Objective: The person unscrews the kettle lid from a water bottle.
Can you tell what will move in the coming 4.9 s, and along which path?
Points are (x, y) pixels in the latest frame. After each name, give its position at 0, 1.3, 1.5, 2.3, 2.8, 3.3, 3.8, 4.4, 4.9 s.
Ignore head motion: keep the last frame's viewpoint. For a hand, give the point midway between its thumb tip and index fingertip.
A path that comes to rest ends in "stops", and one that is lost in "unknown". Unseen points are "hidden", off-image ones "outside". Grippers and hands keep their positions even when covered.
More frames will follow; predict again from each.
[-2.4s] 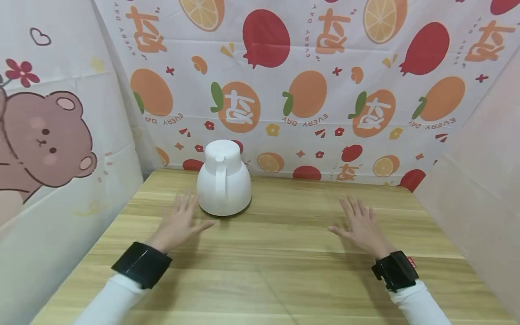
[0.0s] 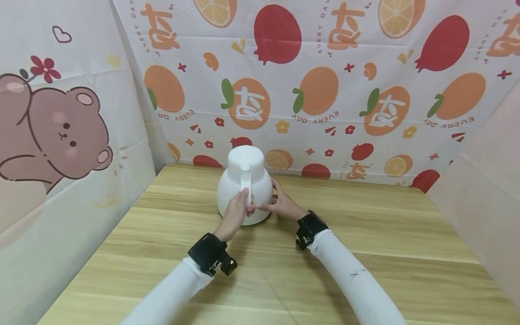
white thermos kettle: (245, 191) (263, 205) (265, 205) (273, 212) (278, 217) (281, 217) (285, 218) (291, 223) (295, 227)
white kettle lid: (245, 157) (266, 169) (269, 169) (278, 176) (283, 180) (285, 180) (291, 182) (297, 186) (302, 191)
left hand: (236, 195) (260, 214) (262, 214) (273, 223) (280, 229) (283, 230) (288, 232) (296, 239) (301, 245)
right hand: (250, 190) (270, 205) (272, 205) (281, 212) (286, 217) (289, 217) (293, 219) (300, 224) (305, 230)

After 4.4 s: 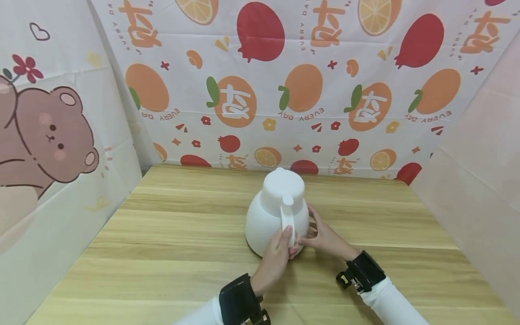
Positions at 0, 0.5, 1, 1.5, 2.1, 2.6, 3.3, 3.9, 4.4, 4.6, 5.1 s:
white thermos kettle: (278, 219) (282, 224) (284, 228) stops
white kettle lid: (284, 183) (288, 188) (291, 191) stops
left hand: (282, 236) (287, 241) (290, 246) (290, 246) (291, 236) (291, 234) (294, 235) (295, 239) stops
right hand: (288, 221) (292, 226) (295, 230) (299, 220) (266, 196) (268, 196) (270, 199) (276, 202) (280, 202) stops

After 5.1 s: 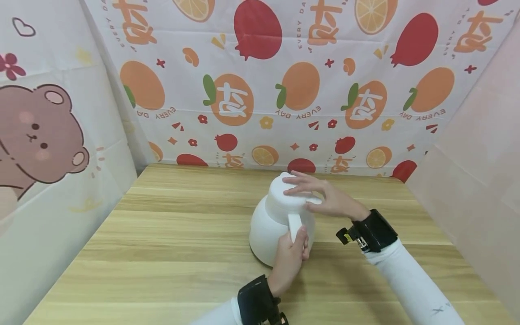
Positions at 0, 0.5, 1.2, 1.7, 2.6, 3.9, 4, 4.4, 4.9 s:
right hand: (279, 201) (265, 191) (263, 191) (267, 196) (264, 192) (264, 195) (265, 196) (270, 200) (274, 202)

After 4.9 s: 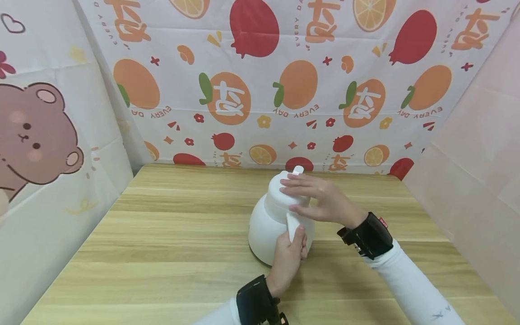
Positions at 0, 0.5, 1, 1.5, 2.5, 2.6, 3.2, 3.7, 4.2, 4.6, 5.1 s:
right hand: (272, 202) (266, 199) (274, 201) (269, 198) (276, 201) (276, 201) (265, 194) (273, 199) (278, 201) (257, 199) (265, 206)

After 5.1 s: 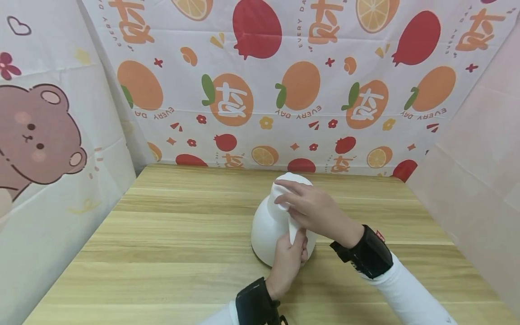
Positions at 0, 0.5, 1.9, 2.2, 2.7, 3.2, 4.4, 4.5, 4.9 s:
white kettle lid: (292, 190) (292, 190) (293, 191) (292, 191) (292, 191) (292, 191) (301, 183) (302, 183) (308, 182)
right hand: (267, 207) (281, 213) (274, 203) (272, 198) (272, 199) (273, 198) (284, 186) (287, 186) (293, 183)

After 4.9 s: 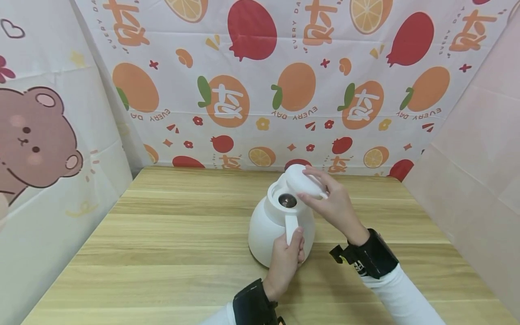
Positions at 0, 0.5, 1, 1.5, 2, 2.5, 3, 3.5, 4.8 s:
white kettle lid: (304, 182) (309, 183) (316, 182) (322, 185) (330, 188) (336, 192) (341, 199) (342, 209) (345, 224)
right hand: (288, 184) (293, 185) (303, 182) (312, 182) (321, 186) (329, 191) (335, 198) (338, 204) (341, 214)

